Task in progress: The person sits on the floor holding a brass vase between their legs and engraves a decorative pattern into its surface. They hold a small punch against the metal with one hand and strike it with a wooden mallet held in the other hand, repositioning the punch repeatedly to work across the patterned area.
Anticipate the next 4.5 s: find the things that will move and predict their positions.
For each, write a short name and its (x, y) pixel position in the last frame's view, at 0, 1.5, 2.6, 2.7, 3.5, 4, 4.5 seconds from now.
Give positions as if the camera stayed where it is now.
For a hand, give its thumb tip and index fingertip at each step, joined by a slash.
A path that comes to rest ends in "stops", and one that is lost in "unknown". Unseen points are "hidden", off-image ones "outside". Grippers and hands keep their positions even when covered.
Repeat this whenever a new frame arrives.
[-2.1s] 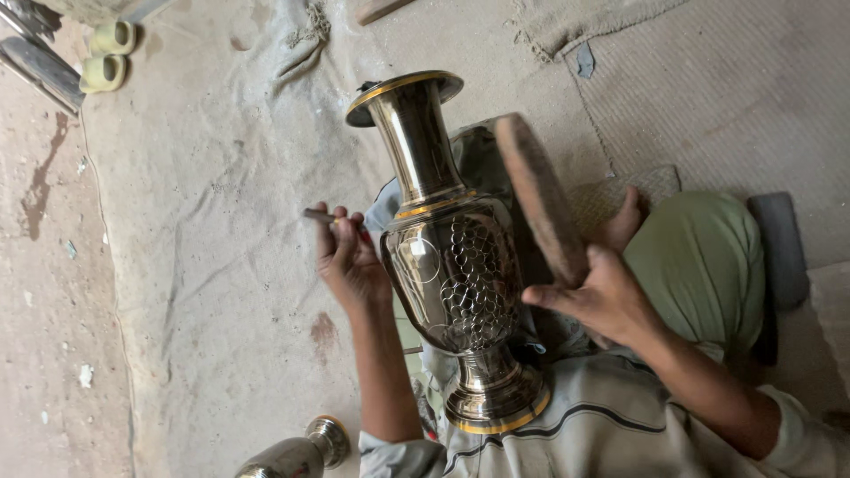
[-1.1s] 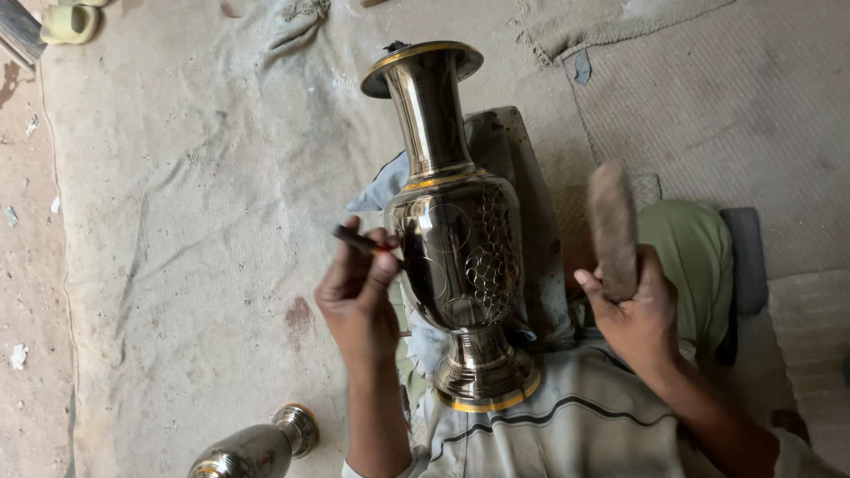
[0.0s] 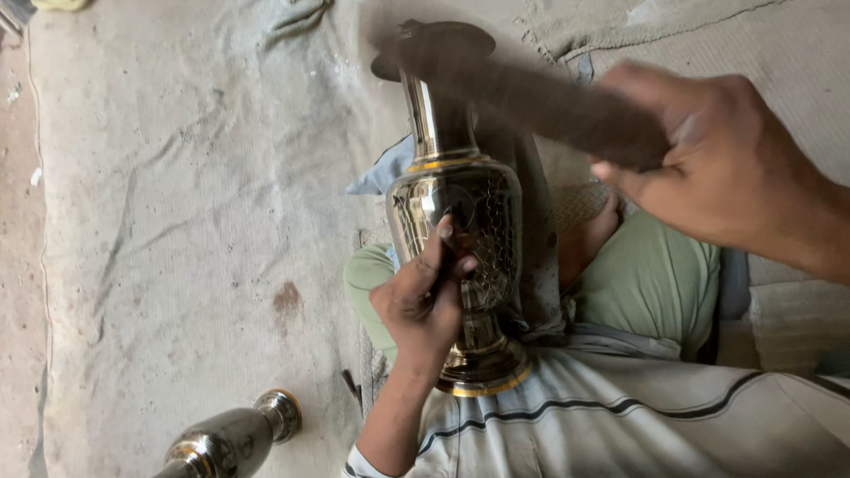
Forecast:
small metal punch with red band: (453, 244) (479, 253) (410, 261) (407, 261) (429, 257) (466, 243) (485, 261)
flat wooden mallet stick: (545, 104) (579, 228) (522, 143) (489, 80) (547, 167) (591, 182) (622, 243)
left hand: (454, 260)/(445, 220) (449, 277)/(491, 229) (436, 267)/(386, 234) (434, 266)/(383, 236) (446, 265)/(423, 234) (450, 265)/(469, 214) (441, 277)/(489, 261)
right hand: (599, 173)/(596, 137) (631, 243)/(609, 208) (567, 159)/(507, 112) (496, 156)/(468, 101) (621, 175)/(568, 158) (654, 200)/(616, 180) (588, 249)/(599, 241)

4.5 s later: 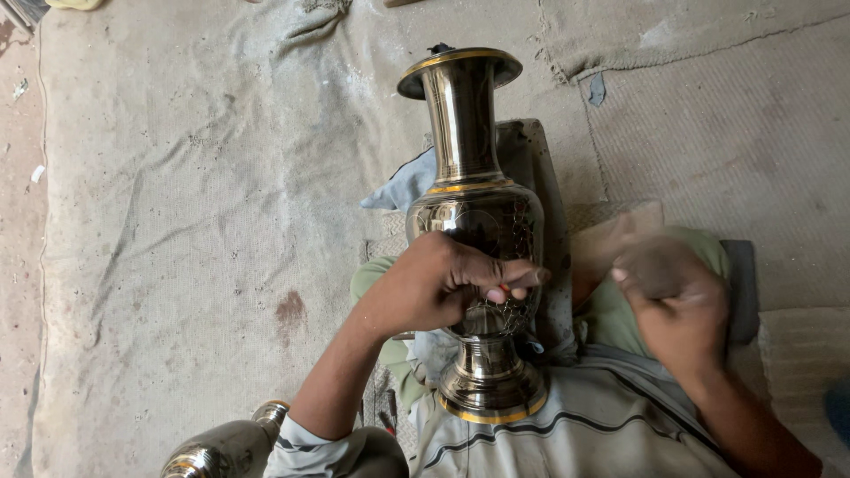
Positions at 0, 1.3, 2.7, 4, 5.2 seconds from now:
small metal punch with red band: (518, 281) (444, 293) (510, 252) (524, 264) (479, 233)
flat wooden mallet stick: (653, 266) (617, 175) (599, 213) (682, 219) (616, 196)
left hand: (470, 296)/(523, 283) (464, 296)/(434, 271) (496, 279)/(520, 236) (479, 286)/(541, 243) (478, 258)/(478, 208)
right hand: (617, 271)/(629, 263) (604, 218)/(596, 181) (644, 229)/(623, 216) (622, 260)/(631, 227) (642, 221)/(626, 189)

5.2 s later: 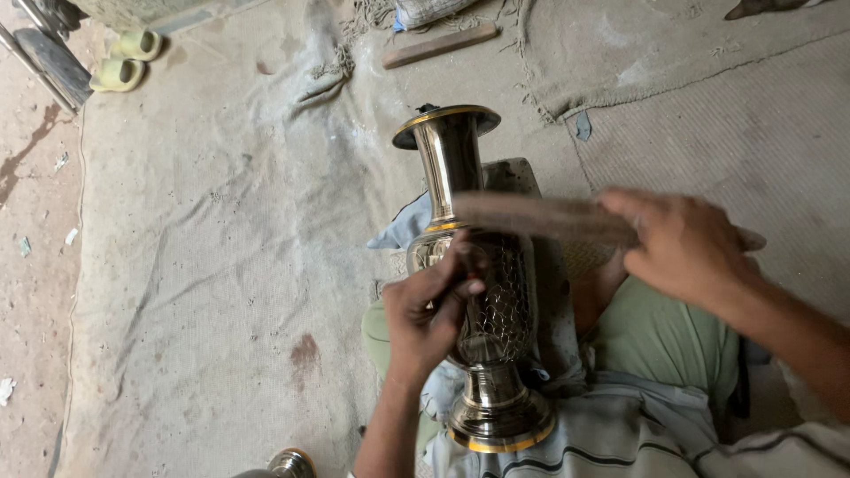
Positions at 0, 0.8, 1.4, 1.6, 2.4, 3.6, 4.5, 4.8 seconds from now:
small metal punch with red band: (467, 263) (492, 267) (443, 294) (444, 300) (443, 283) (478, 269) (519, 257) (498, 259)
flat wooden mallet stick: (595, 223) (569, 238) (469, 190) (458, 192) (589, 171) (625, 110) (682, 183) (585, 236)
left hand: (469, 286)/(464, 241) (480, 282)/(503, 253) (458, 299)/(444, 282) (458, 302)/(423, 275) (464, 289)/(431, 261) (479, 288)/(483, 241) (493, 275)/(537, 229) (477, 277)/(509, 228)
right hand: (621, 244)/(603, 216) (604, 259)/(591, 219) (564, 185)/(492, 159) (587, 190)/(516, 173) (628, 183)/(567, 151) (622, 201)/(614, 165) (606, 257)/(610, 243) (616, 245)/(604, 223)

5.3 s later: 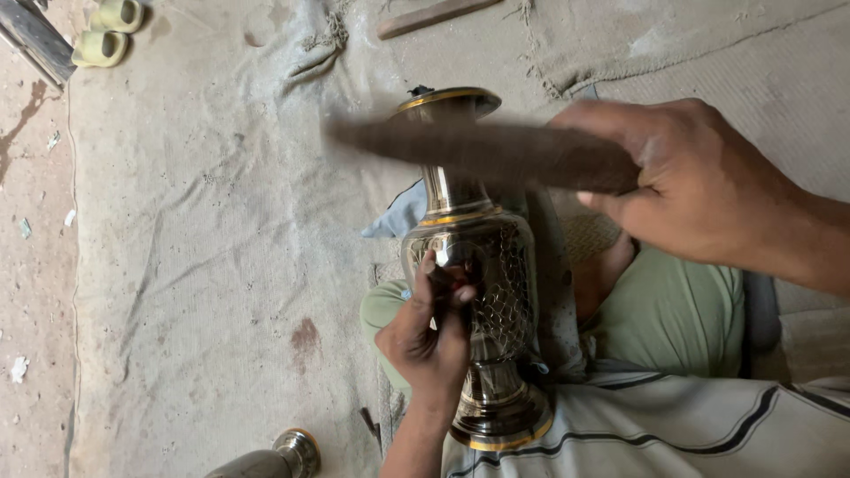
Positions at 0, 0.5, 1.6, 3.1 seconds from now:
small metal punch with red band: (445, 278) (444, 282) (506, 262) (463, 263)
flat wooden mallet stick: (511, 153) (571, 163) (632, 165) (534, 159)
left hand: (453, 292)/(433, 252) (464, 281)/(417, 254) (485, 283)/(514, 237) (479, 268)/(447, 240)
right hand: (588, 201)/(556, 158) (577, 152)/(519, 145) (631, 228)/(627, 202) (628, 162)/(565, 141)

